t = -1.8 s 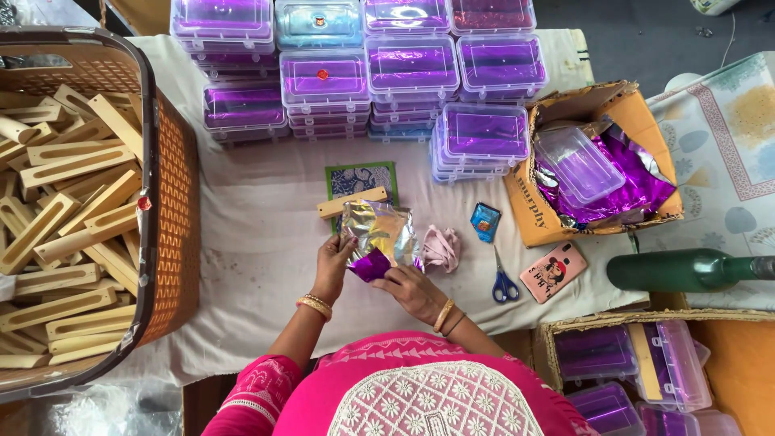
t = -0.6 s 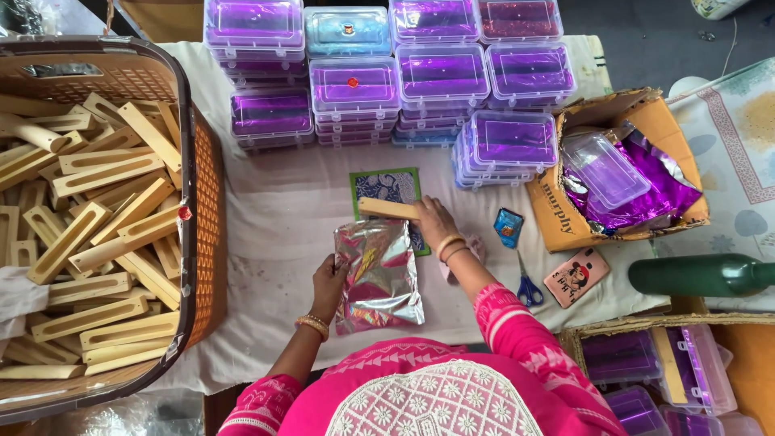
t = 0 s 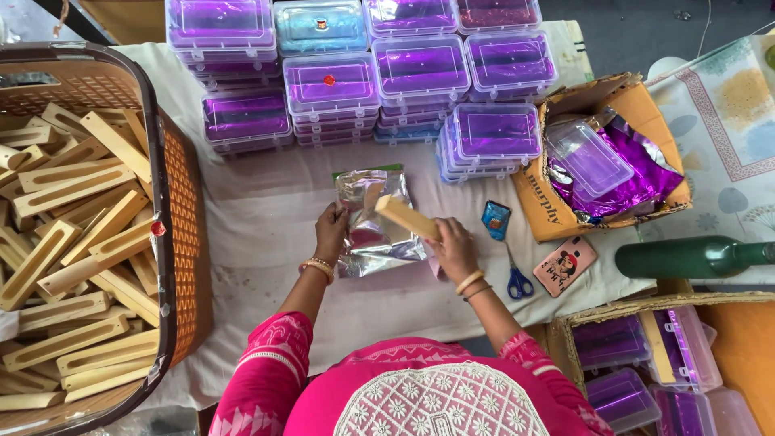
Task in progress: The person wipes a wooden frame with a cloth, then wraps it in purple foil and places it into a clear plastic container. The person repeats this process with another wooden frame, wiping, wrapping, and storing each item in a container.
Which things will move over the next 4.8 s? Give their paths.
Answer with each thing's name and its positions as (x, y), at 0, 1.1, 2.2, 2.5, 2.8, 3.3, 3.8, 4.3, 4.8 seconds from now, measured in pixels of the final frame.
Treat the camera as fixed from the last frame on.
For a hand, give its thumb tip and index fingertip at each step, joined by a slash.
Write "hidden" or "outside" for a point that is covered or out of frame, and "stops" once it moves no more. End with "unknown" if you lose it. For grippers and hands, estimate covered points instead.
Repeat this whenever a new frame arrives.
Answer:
purple and silver foil sheet: (377, 223) (365, 205) (370, 203) stops
wooden frame: (408, 218) (369, 218) (374, 228) (376, 224) hidden hidden hidden hidden hidden
left hand: (348, 210)/(349, 212) (348, 256)/(356, 256) (354, 242)/(351, 239) (352, 237)/(349, 234) (351, 230)/(343, 226) (357, 239)/(362, 228) (352, 238)/(369, 222) (356, 235)/(368, 222) (360, 235)/(359, 224)
right hand: (426, 238)/(433, 221) (396, 226)/(394, 208) (393, 252)/(393, 230) (394, 233)/(399, 224) (395, 230)/(400, 221) (396, 227)/(399, 218) (401, 221)/(400, 213) (412, 215)/(411, 208) (397, 239)/(398, 219)

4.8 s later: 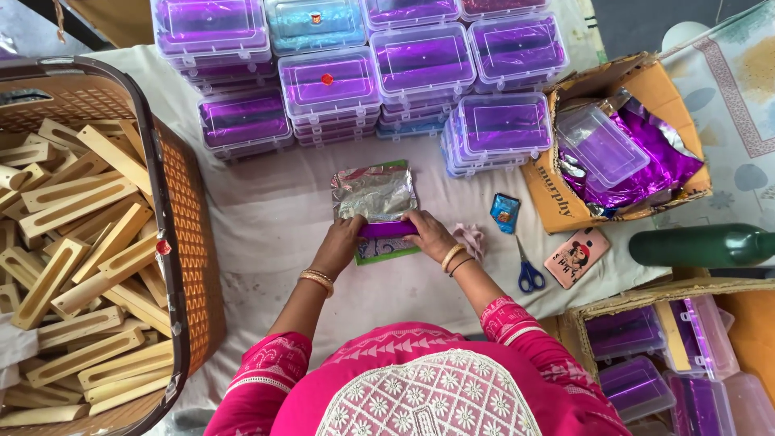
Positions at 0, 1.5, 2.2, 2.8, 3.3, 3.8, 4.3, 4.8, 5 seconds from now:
left hand: (366, 237)/(364, 226) (359, 237)/(354, 217) (355, 233)/(345, 222) (350, 227)/(342, 221) (360, 235)/(363, 218) (362, 234)/(363, 218) (351, 216)/(360, 204) (358, 217)/(355, 202) (359, 225)/(355, 204)
right hand: (404, 239)/(404, 218) (404, 230)/(403, 208) (402, 224)/(404, 209) (399, 219)/(409, 203) (402, 229)/(401, 211) (404, 230)/(401, 210) (400, 216)/(398, 200) (400, 210)/(394, 196) (399, 217)/(396, 197)

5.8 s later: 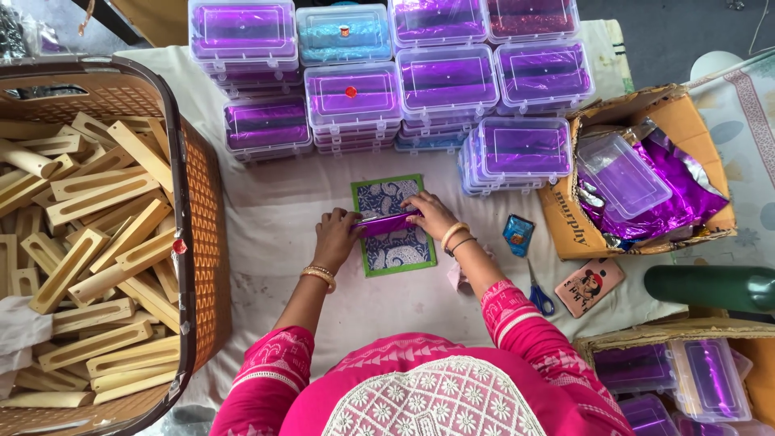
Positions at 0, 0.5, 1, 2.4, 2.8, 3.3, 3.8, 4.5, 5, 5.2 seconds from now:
purple and silver foil sheet: (384, 224) (383, 224) (385, 226) (390, 244) (392, 245) (389, 244) (387, 246) (385, 242) (393, 225) (393, 221)
left hand: (364, 230)/(361, 219) (365, 235)/(359, 219) (363, 232)/(360, 221) (384, 253)/(388, 238) (382, 250)/(388, 240) (384, 252)/(389, 223) (384, 256)/(382, 238) (364, 250)/(367, 233) (366, 220)/(364, 215) (365, 215)/(365, 212)
right hand: (406, 220)/(402, 205) (405, 227)/(399, 208) (403, 235)/(401, 215) (397, 229)/(398, 228) (399, 230)/(400, 230) (406, 243)/(399, 238) (413, 258)/(401, 242) (413, 252)/(401, 239) (417, 210)/(411, 199) (414, 226)/(408, 197)

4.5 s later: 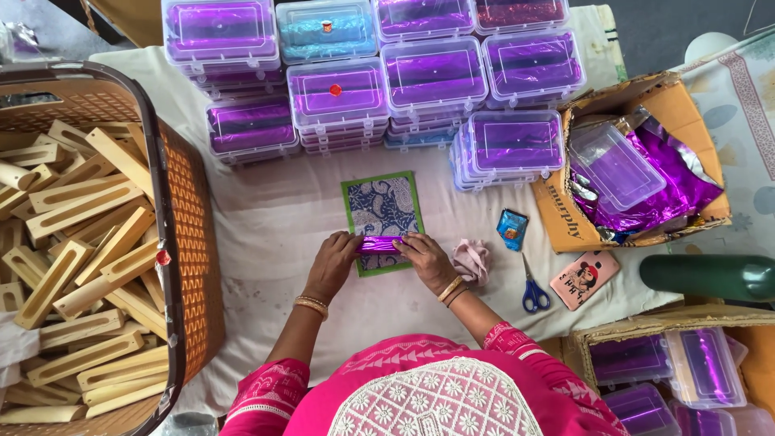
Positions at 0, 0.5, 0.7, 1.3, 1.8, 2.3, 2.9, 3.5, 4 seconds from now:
purple and silver foil sheet: (379, 245) (387, 226) (387, 223) (382, 208) (387, 204) (387, 204) (394, 236) (391, 265) (386, 277)
left hand: (358, 254)/(361, 237) (360, 223)/(357, 218) (359, 218)/(358, 215) (357, 197)/(349, 199) (355, 262)/(341, 241) (370, 261)/(361, 236) (368, 245)/(381, 228) (359, 278)/(374, 259) (371, 297)/(373, 278)
right hand: (408, 254)/(396, 242) (411, 212)/(405, 200) (408, 228)/(401, 199) (405, 201)/(407, 192) (433, 257)/(433, 238) (450, 295)/(449, 280) (446, 289)/(447, 276) (406, 269)/(409, 253) (402, 269)/(405, 255)

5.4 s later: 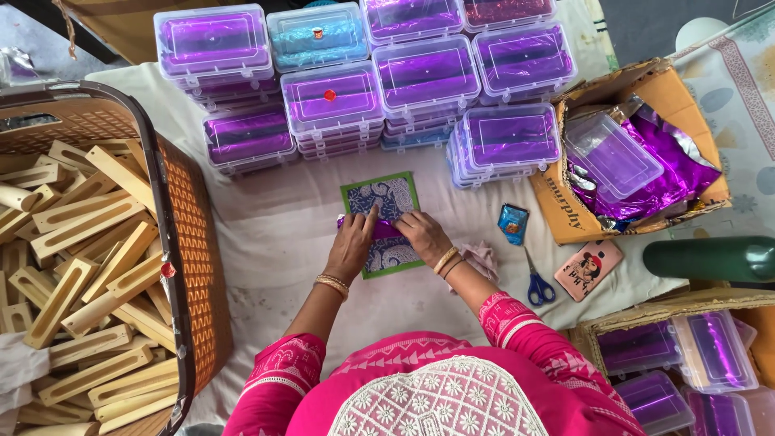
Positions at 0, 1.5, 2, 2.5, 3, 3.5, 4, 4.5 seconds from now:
purple and silver foil sheet: (381, 228) (383, 215) (382, 193) (379, 185) stops
left hand: (369, 239)/(375, 205) (361, 225)/(362, 211) (350, 193)/(347, 192) (348, 175)/(341, 176) (367, 282)/(357, 258) (374, 282)/(365, 257) (373, 284)/(365, 260) (368, 286)/(358, 261)
right hand: (404, 231)/(395, 221) (415, 223)/(402, 213) (404, 192)/(407, 174) (404, 175)/(407, 167) (438, 266)/(438, 258) (466, 294)/(466, 275) (466, 299)/(468, 279) (685, 339)/(682, 339)

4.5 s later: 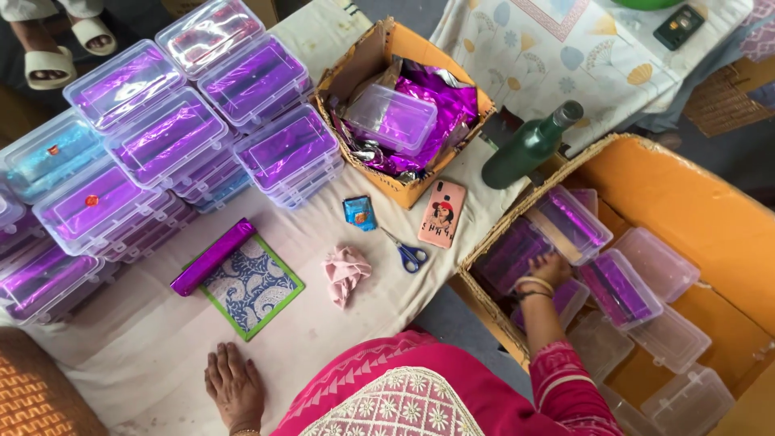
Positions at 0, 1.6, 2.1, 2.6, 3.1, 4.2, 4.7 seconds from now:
crumpled purple foil sheet: hidden (560, 247) (541, 234) (539, 257) (539, 263) (510, 277) (485, 286)
clear plastic container: (569, 225) hidden (566, 237) (573, 239) (575, 244) (559, 238) (559, 238)
left hand: (251, 361)/(228, 343) (244, 380)/(222, 362) (244, 373)/(222, 355) (246, 371)/(224, 352) (246, 371)/(225, 352) (240, 363)/(219, 345) (240, 358)/(219, 342)

